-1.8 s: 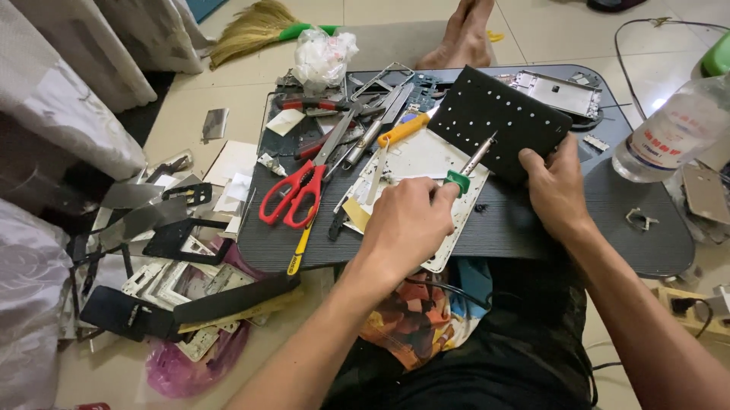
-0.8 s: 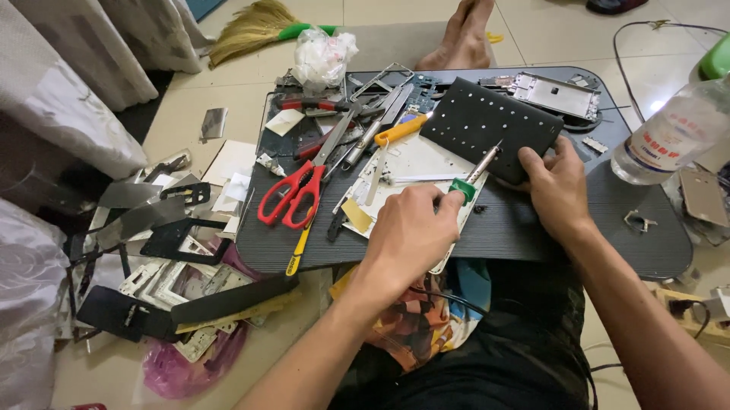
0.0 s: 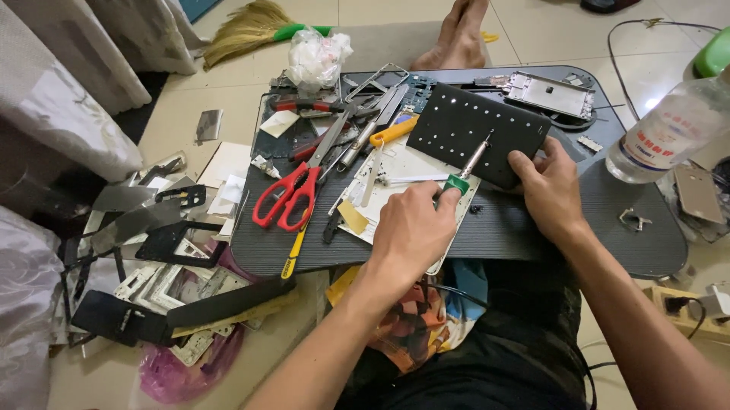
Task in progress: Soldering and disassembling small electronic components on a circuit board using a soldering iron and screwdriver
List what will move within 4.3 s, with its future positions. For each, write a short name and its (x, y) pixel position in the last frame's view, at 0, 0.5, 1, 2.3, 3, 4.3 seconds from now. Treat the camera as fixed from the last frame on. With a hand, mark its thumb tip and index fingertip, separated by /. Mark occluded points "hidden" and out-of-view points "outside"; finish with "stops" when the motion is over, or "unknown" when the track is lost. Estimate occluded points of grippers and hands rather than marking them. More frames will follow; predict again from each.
black perforated plastic cover: (478, 133) (479, 128) (479, 127) (466, 128) stops
green-handled soldering iron: (456, 183) (467, 179) (471, 181) (463, 194) (461, 191) (459, 197)
left hand: (453, 190)/(444, 211) (461, 186)/(455, 204) (465, 186)/(458, 205) (453, 193)/(477, 217) (444, 188)/(479, 210) (450, 195)/(468, 227)
right hand: (519, 156)/(530, 138) (517, 156)/(528, 137) (515, 156)/(524, 138) (499, 164)/(501, 141) (499, 164)/(504, 150) (501, 165)/(505, 150)

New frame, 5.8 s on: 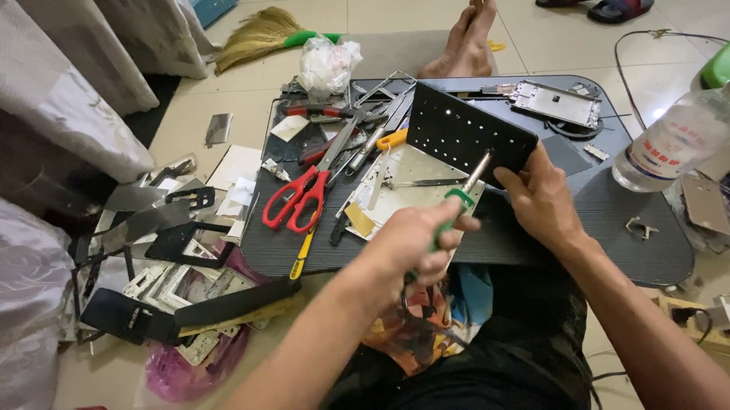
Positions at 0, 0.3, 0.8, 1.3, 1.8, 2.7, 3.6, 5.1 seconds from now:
left hand: (448, 193)/(471, 225) (455, 219)/(430, 227) (458, 214)/(435, 231) (462, 209)/(453, 243) (448, 188)/(477, 218) (459, 216)/(461, 241) (459, 220)/(453, 254) (456, 223)/(460, 257)
right hand: (504, 173)/(508, 158) (502, 175)/(507, 161) (502, 176)/(507, 161) (501, 176)/(505, 158) (502, 174)/(509, 159) (496, 174)/(503, 160) (491, 173)/(494, 174) (489, 177)/(492, 185)

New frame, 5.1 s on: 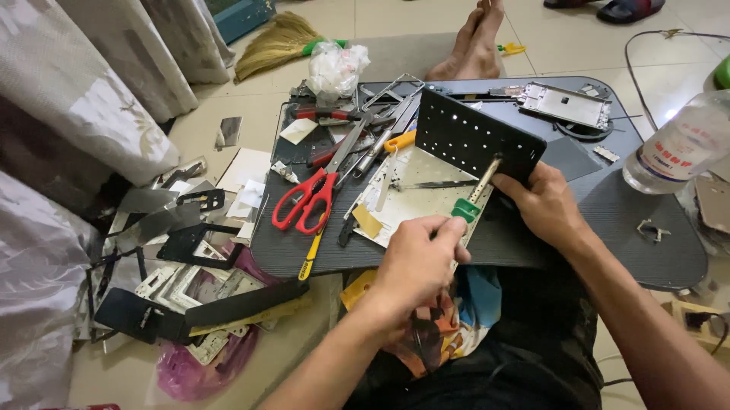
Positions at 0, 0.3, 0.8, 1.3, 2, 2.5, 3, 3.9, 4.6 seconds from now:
black perforated plastic cover: (478, 139) (479, 138) (478, 139) (477, 140) (478, 138) (480, 136) (500, 133) (479, 198) (482, 187)
green-handled soldering iron: (465, 210) (462, 203) (474, 197) (479, 193) (471, 195) (476, 197) (418, 188) (383, 180) (382, 181)
left hand: (461, 225)/(465, 259) (461, 215)/(449, 243) (465, 202)/(479, 220) (463, 198)/(481, 223) (474, 211)/(454, 227) (473, 207)/(479, 228) (423, 201)/(427, 219) (388, 200)/(380, 199) (387, 201)/(379, 199)
right hand: (496, 180)/(499, 187) (495, 181)/(498, 187) (492, 183)/(500, 193) (492, 180)/(503, 189) (492, 179)/(500, 184) (494, 175)/(501, 182) (516, 168)/(524, 152) (543, 157)/(525, 152) (549, 153)/(533, 148)

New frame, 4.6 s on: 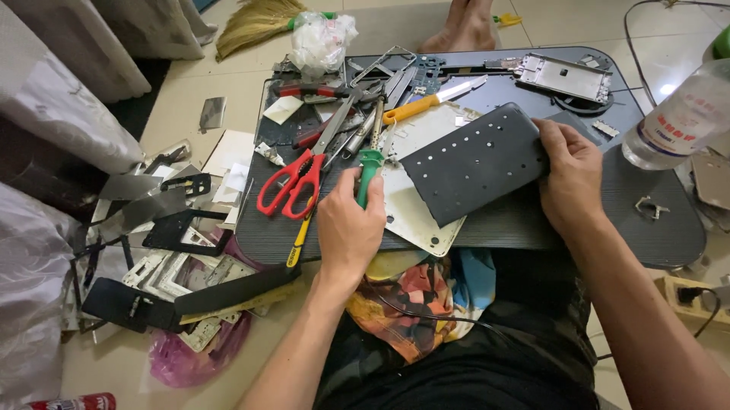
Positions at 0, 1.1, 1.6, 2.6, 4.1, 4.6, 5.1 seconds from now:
black perforated plastic cover: (476, 164) (501, 177) (493, 137) stops
green-handled soldering iron: (371, 159) (369, 161) (399, 145) (502, 143) (476, 169) (482, 173) (486, 173)
yellow-handled knife: (436, 99) (436, 99) (436, 99) (430, 95) (406, 154) stops
left hand: (377, 181)/(368, 179) (365, 181)/(376, 186) (400, 159)/(410, 164) (405, 119)/(395, 110) (395, 175)/(397, 156) (396, 169)/(395, 153) (399, 169)/(398, 157)
right hand: (546, 126)/(529, 121) (547, 134)/(549, 124) (485, 146)/(470, 157) (501, 157)/(489, 162) (487, 176)/(481, 192) (493, 182)/(486, 198) (500, 176)/(489, 198)

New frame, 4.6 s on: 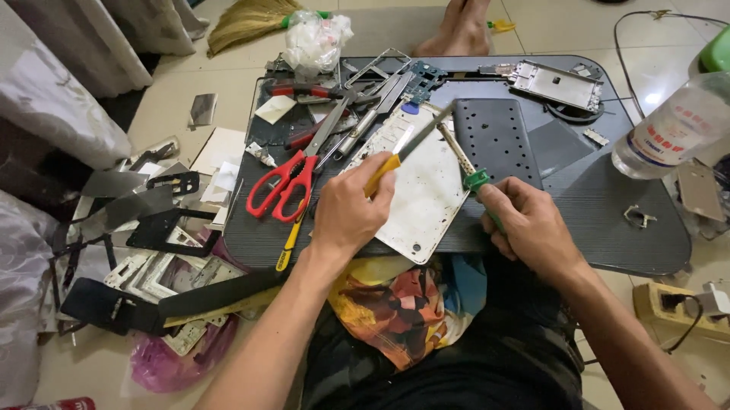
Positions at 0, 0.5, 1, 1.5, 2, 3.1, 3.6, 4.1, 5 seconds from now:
green-handled soldering iron: (477, 180) (481, 180) (487, 178) (489, 178) stops
right hand: (489, 189)/(481, 205) (495, 183)/(484, 204) (508, 180)/(484, 195) (489, 190)/(490, 200) (493, 188)/(491, 199) (501, 183)/(485, 193) (500, 185)/(486, 190) (504, 182)/(485, 207) (508, 183)/(487, 201)

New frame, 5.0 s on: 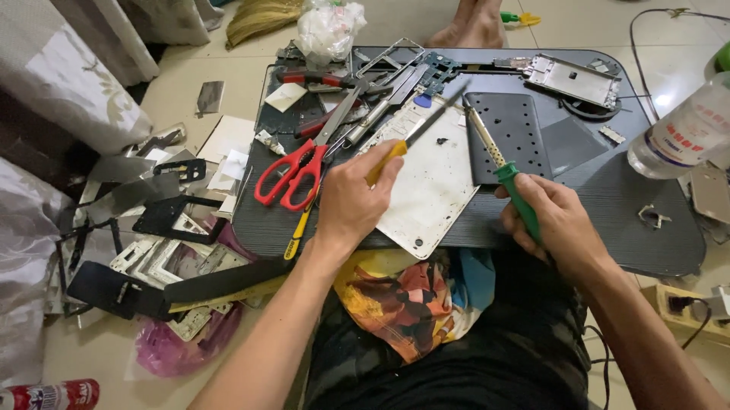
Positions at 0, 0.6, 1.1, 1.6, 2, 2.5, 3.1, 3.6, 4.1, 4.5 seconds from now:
black perforated plastic cover: (506, 138) (506, 138) (506, 138) (506, 138) (506, 138) (506, 138) (506, 138) (506, 138) (519, 123) (503, 162)
green-handled soldering iron: (506, 173) (504, 172) (512, 173) (510, 175) (510, 177) (513, 177) (602, 134) (616, 141) stops
yellow-handled knife: (405, 145) (406, 147) (409, 150) (409, 155) (408, 153) (409, 155) (401, 147) (394, 140) (387, 136) (393, 136)
left hand: (398, 162)/(396, 141) (398, 164)/(399, 147) (399, 166)/(399, 147) (399, 171)/(397, 151) (396, 169)/(396, 151) (401, 169)/(402, 149) (392, 166)/(390, 147) (384, 162)/(380, 135) (378, 160)/(375, 136) (380, 152)/(376, 138)
right hand: (522, 177)/(499, 195) (515, 182)/(495, 194) (520, 184)/(506, 194) (517, 186)/(506, 196) (513, 192)/(513, 201) (512, 195)/(517, 200) (593, 158)/(621, 136) (499, 164)/(569, 139) (537, 135)/(538, 129) (522, 182)/(532, 158)

